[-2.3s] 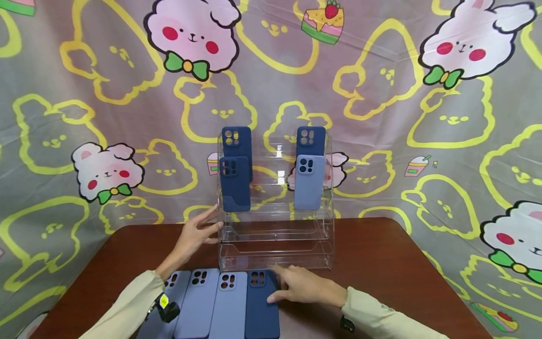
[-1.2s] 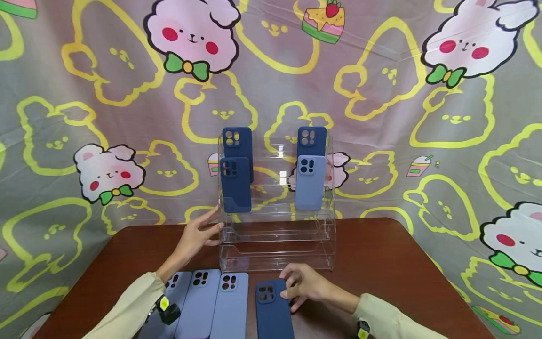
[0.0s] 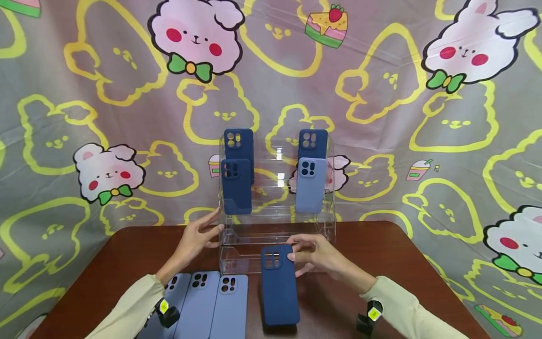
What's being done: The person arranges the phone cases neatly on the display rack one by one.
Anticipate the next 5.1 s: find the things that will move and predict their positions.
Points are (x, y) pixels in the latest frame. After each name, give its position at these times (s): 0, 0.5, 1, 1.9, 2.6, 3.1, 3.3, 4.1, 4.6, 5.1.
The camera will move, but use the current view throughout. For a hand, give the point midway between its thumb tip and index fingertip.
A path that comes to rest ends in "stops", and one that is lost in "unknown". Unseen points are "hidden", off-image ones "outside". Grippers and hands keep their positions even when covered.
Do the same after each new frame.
dark blue phone case: (279, 284) (281, 243) (277, 212) (256, 210) (238, 216) stops
light blue phone case: (230, 309) (230, 309) (230, 309) (230, 309) (230, 309) (230, 309) (230, 309) (230, 309) (230, 309) (239, 316)
right hand: (287, 252) (294, 216) (290, 188) (265, 190) (247, 194) (248, 195) (251, 198) (247, 243) (236, 289) (246, 299)

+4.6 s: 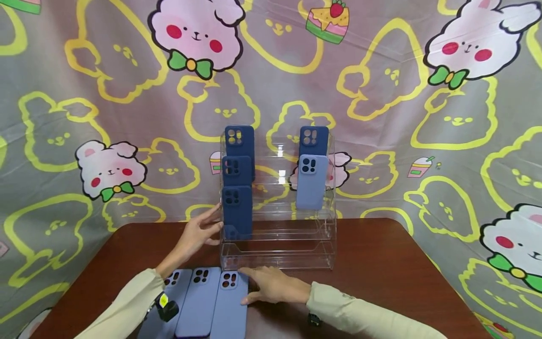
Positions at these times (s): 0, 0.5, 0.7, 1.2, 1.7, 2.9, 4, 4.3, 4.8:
light blue phone case: (229, 306) (240, 311) (241, 312) (249, 303) (270, 272) (312, 210) (317, 212) stops
left hand: (220, 214) (221, 214) (221, 214) (221, 215) (220, 214) (220, 216) (220, 215) (220, 215) (201, 235)
right hand: (237, 285) (246, 295) (250, 292) (256, 277) (275, 242) (321, 190) (337, 208) (334, 216) (332, 217)

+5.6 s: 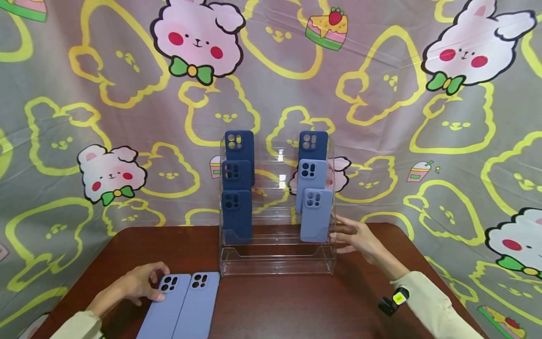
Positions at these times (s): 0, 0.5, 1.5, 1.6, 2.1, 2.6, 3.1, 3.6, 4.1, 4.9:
light blue phone case: (164, 307) (163, 306) (215, 240) (221, 234) (234, 233) (239, 247) stops
left hand: (165, 289) (160, 278) (201, 216) (207, 212) (221, 212) (229, 228) (226, 229) (210, 227) (206, 260) (198, 287)

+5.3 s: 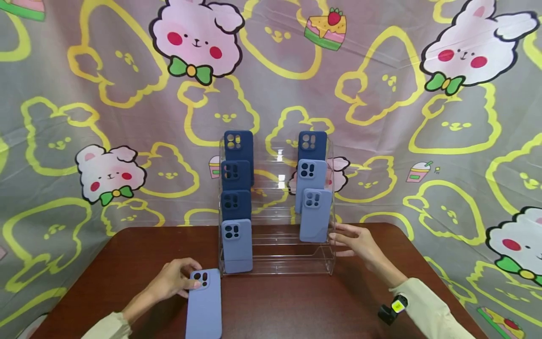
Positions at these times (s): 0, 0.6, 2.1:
left hand: (200, 279) (197, 269) unknown

